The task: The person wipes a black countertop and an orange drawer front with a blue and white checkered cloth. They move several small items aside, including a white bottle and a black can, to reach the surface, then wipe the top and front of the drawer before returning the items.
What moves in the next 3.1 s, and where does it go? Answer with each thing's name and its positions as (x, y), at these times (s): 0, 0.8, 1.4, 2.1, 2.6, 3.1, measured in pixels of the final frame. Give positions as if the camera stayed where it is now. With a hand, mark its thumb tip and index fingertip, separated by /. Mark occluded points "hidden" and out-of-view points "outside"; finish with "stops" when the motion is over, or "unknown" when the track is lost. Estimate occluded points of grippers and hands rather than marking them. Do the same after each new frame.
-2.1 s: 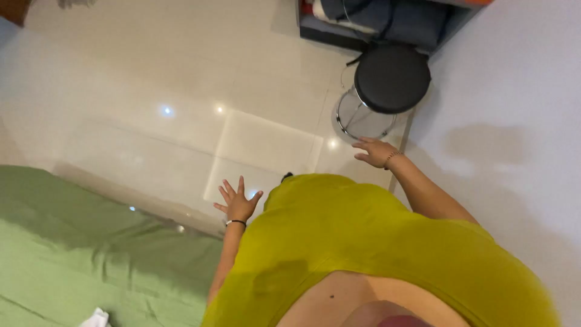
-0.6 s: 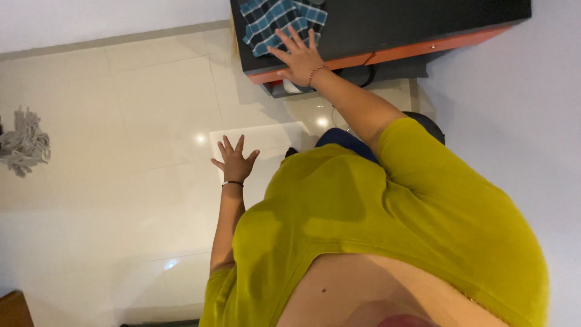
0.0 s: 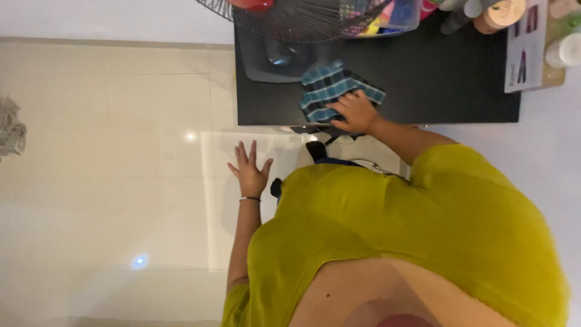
blue and white checkered cloth: (336, 91) (351, 90) (354, 95) (406, 98) (412, 108) (412, 103)
black can with pale cap: (458, 18) (458, 18) hidden hidden hidden (357, 58)
left hand: (272, 161)/(254, 142) (260, 125)/(247, 110) (239, 122)/(229, 106) (298, 106)/(291, 88) unknown
right hand: (334, 123)/(328, 106) (342, 128)/(339, 99) (335, 119)/(332, 91) (385, 115)/(393, 86) (382, 126)/(384, 99) (386, 120)/(388, 90)

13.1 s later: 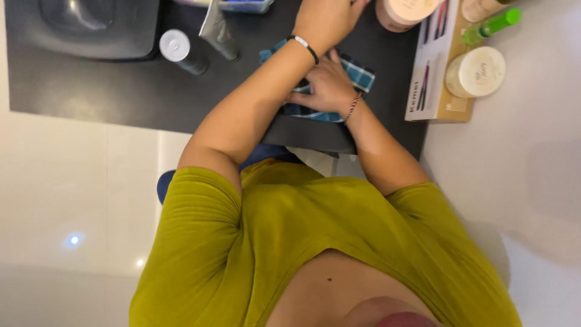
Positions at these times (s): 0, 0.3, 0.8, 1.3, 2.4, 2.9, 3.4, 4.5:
blue and white checkered cloth: (318, 82) (329, 79) (302, 77) (329, 68) hidden hidden (328, 52) (269, 128)
grey squeeze tube: (219, 32) (219, 32) (219, 32) (219, 32) (219, 32) (219, 32) (219, 32) (314, 2)
right hand: (284, 101)/(284, 63) (290, 97)/(290, 57) (280, 90)/(289, 72) (289, 50)/(314, 40) unknown

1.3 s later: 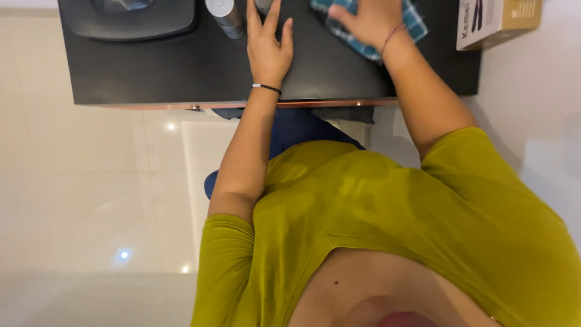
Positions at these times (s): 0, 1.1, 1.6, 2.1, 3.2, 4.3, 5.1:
blue and white checkered cloth: (370, 23) hidden hidden (366, 8) (329, 90) (326, 96) (326, 95)
grey squeeze tube: (264, 5) (264, 5) (264, 5) (264, 5) outside hidden hidden
left hand: (290, 22)/outside (288, 18)/outside (287, 19)/outside (286, 16)/outside outside stops

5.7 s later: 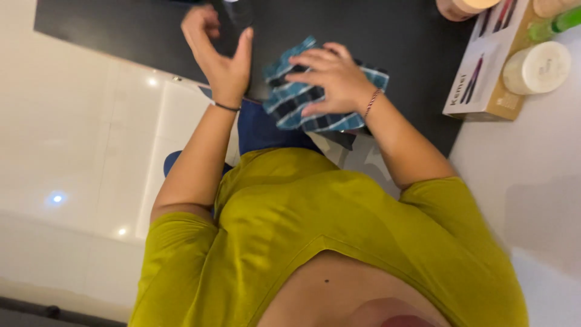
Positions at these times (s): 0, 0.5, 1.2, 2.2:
blue and white checkered cloth: (320, 89) (373, 34) (324, 77) (341, 109)
black can with pale cap: (239, 12) (238, 3) outside outside
left hand: (253, 32)/(228, 24) outside (273, 6)/outside (410, 11)/(388, 7)
right hand: (303, 118)/(290, 81) (354, 5)/outside (310, 112)/(291, 73) (315, 134)/(297, 97)

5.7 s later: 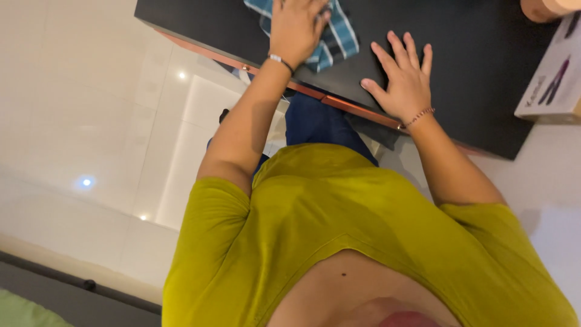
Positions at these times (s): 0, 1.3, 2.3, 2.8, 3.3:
blue and white checkered cloth: (313, 29) hidden (393, 66) (308, 51) (223, 67)
left hand: (326, 14)/(321, 4) (306, 31)/outside (365, 63)/(344, 20) (307, 81)/(315, 54) (214, 63)/(220, 62)

